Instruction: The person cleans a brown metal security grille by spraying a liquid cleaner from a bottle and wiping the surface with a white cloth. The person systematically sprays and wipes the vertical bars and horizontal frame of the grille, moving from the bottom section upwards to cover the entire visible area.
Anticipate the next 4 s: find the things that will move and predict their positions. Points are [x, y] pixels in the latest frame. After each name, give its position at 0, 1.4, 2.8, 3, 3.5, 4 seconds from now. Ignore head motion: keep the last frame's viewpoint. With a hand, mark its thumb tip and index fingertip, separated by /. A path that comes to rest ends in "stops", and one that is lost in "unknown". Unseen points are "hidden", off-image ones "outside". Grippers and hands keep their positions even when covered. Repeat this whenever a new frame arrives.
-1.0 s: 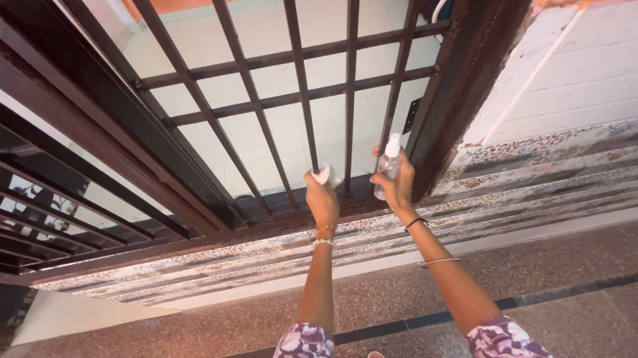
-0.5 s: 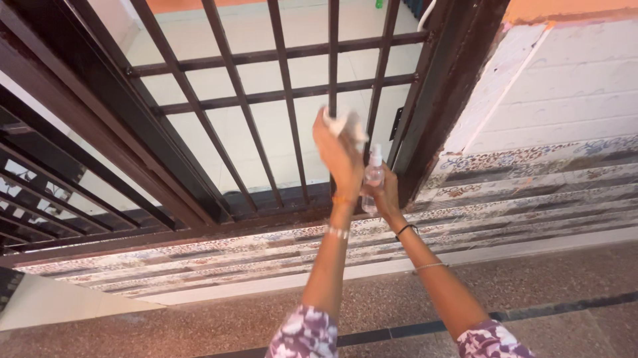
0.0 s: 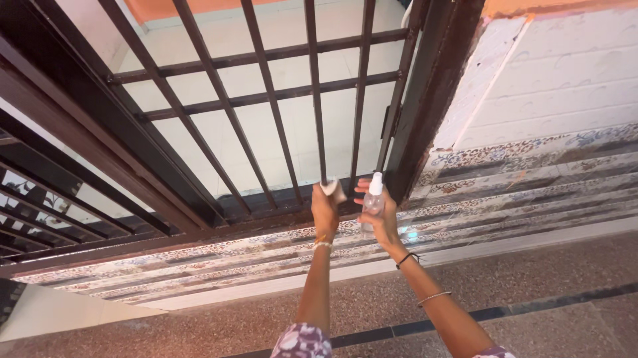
clear spray bottle with white nozzle: [373, 204] [286, 193] [281, 172] [292, 168] [289, 162] [287, 166]
small white cloth: [334, 190] [398, 173] [319, 194] [297, 243] stops
left hand: [331, 186]/[329, 180] [305, 193]/[295, 182] [289, 179]/[288, 169] [302, 175]/[297, 168] [302, 173]/[295, 160] [298, 179]/[294, 166]
right hand: [362, 215]/[361, 185] [409, 185]/[413, 168] [388, 196]/[386, 186] [361, 184]/[382, 174] [368, 189]/[372, 171] [364, 189]/[372, 178]

